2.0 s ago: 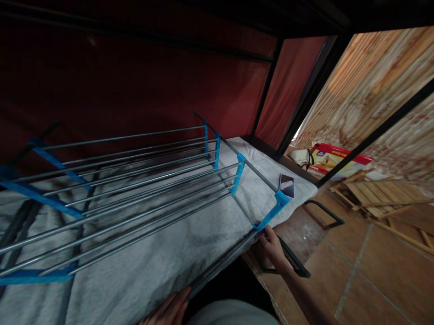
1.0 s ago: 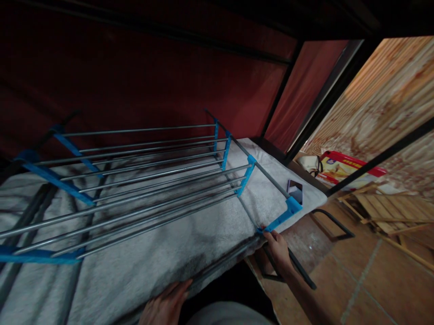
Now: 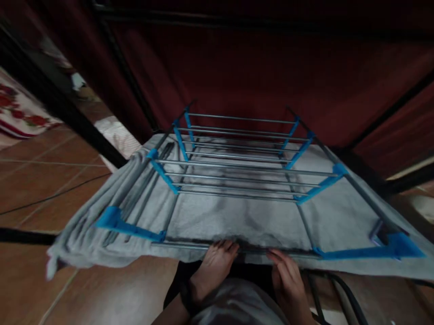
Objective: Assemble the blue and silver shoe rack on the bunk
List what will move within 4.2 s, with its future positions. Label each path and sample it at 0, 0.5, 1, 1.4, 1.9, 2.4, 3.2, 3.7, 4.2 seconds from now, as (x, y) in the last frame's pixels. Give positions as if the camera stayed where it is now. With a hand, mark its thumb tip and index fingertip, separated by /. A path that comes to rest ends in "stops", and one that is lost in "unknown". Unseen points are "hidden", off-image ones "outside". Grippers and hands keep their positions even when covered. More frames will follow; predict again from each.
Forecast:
left hand: (232, 255)/(239, 251) (203, 256)/(207, 252) unknown
right hand: (276, 271)/(267, 258) (253, 259)/(236, 250) (253, 259)/(238, 251) (219, 257)/(207, 247) (166, 253)/(164, 249) (166, 253)/(161, 250) (166, 251)/(159, 246) stops

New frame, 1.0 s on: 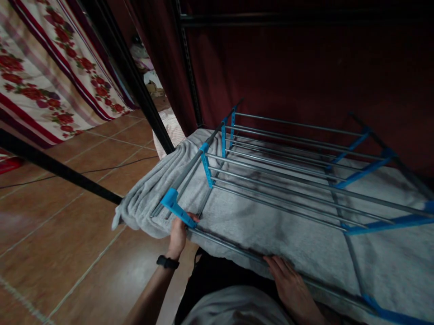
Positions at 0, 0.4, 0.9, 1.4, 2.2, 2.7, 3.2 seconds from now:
right hand: (280, 275)/(264, 260) (246, 260)/(235, 246) (197, 238)/(195, 233) (198, 238)/(193, 233) (198, 236)/(192, 229) stops

